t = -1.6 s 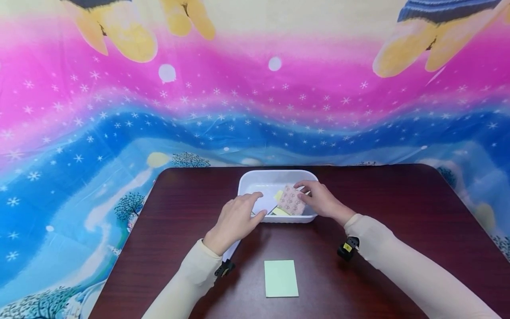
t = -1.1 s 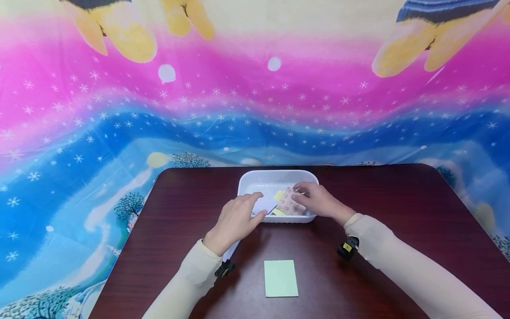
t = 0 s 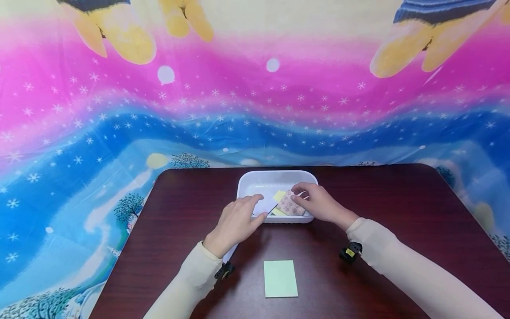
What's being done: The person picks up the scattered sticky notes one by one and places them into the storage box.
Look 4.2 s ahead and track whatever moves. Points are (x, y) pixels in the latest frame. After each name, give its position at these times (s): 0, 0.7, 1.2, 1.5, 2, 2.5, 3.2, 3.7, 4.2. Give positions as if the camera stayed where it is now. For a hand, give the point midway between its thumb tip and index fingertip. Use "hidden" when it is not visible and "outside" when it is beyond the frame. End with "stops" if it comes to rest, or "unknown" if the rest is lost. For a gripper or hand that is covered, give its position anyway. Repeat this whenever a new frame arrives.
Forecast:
left hand: (267, 206) (273, 214) (272, 218) (271, 221) (272, 227) (272, 231) (267, 236) (260, 238) (252, 237)
right hand: (294, 195) (293, 202) (293, 210) (294, 216) (296, 226) (296, 235) (295, 245) (290, 247) (283, 244)

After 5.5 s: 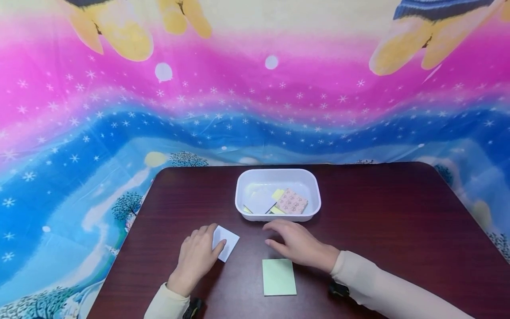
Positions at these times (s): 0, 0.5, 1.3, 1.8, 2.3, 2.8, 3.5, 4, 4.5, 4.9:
white sticky note pad: (223, 243) (224, 242) (224, 242) (223, 238) (222, 231) (221, 229) (224, 221) (232, 213) (239, 211) (245, 209)
left hand: (222, 234) (223, 246) (222, 247) (221, 244) (219, 238) (219, 233) (221, 225) (228, 218) (234, 215) (240, 212)

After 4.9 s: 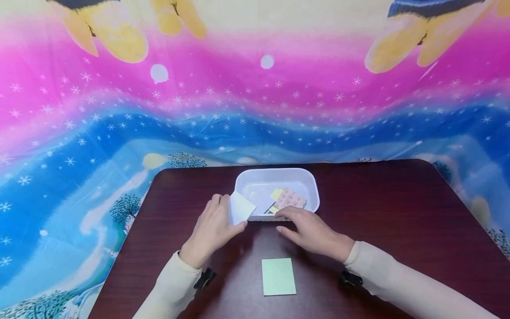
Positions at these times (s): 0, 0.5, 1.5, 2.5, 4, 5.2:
white sticky note pad: (239, 209) (247, 206) (257, 195) (261, 192) (262, 196) (261, 199)
left hand: (238, 213) (246, 208) (256, 197) (261, 195) (267, 194) (267, 190)
right hand: (279, 224) (283, 221) (284, 209) stops

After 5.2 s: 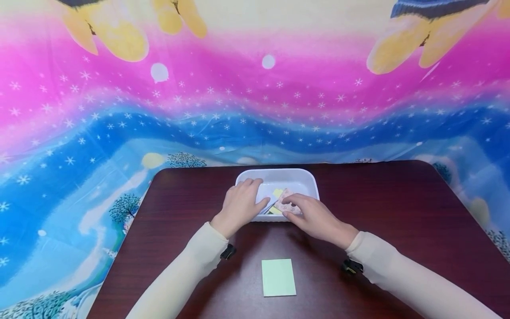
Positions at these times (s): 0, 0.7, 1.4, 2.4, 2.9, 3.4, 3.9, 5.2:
left hand: (268, 190) (261, 203) (257, 214) (253, 229) (252, 237) stops
right hand: (285, 209) (286, 216) (286, 227) (285, 254) (281, 264) (278, 272) (278, 277) (281, 270)

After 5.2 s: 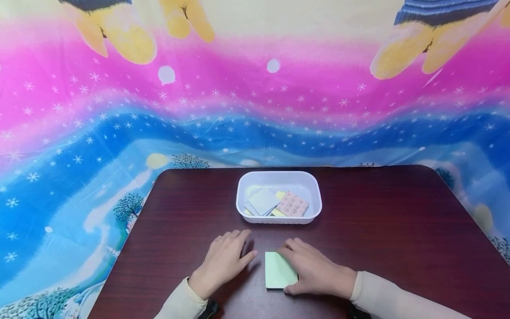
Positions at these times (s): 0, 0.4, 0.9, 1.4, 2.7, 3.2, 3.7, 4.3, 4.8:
light green sticky note pad: (281, 270) (283, 262) (285, 254) (287, 244) (296, 226) (296, 218) (295, 212) (293, 204) (291, 201)
left hand: (255, 243) (255, 242) (256, 240) (258, 235) (269, 227) (269, 221) (269, 217) (271, 212) (272, 211)
right hand: (283, 272) (285, 264) (287, 254) (289, 246) (298, 228) (299, 220) (297, 214) (295, 207) (293, 202)

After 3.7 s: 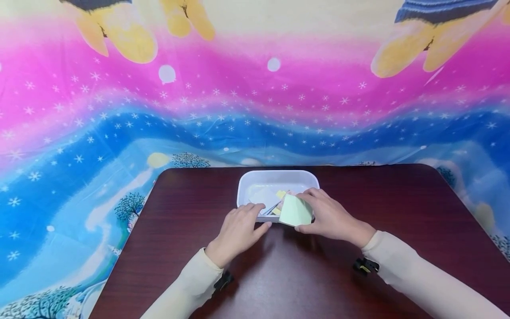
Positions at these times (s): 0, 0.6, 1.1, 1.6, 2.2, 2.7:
light green sticky note pad: (296, 211) (294, 203) (291, 200) (288, 196) (288, 200) (288, 203)
right hand: (298, 212) (296, 206) (293, 201) (292, 199) (293, 207) (293, 204)

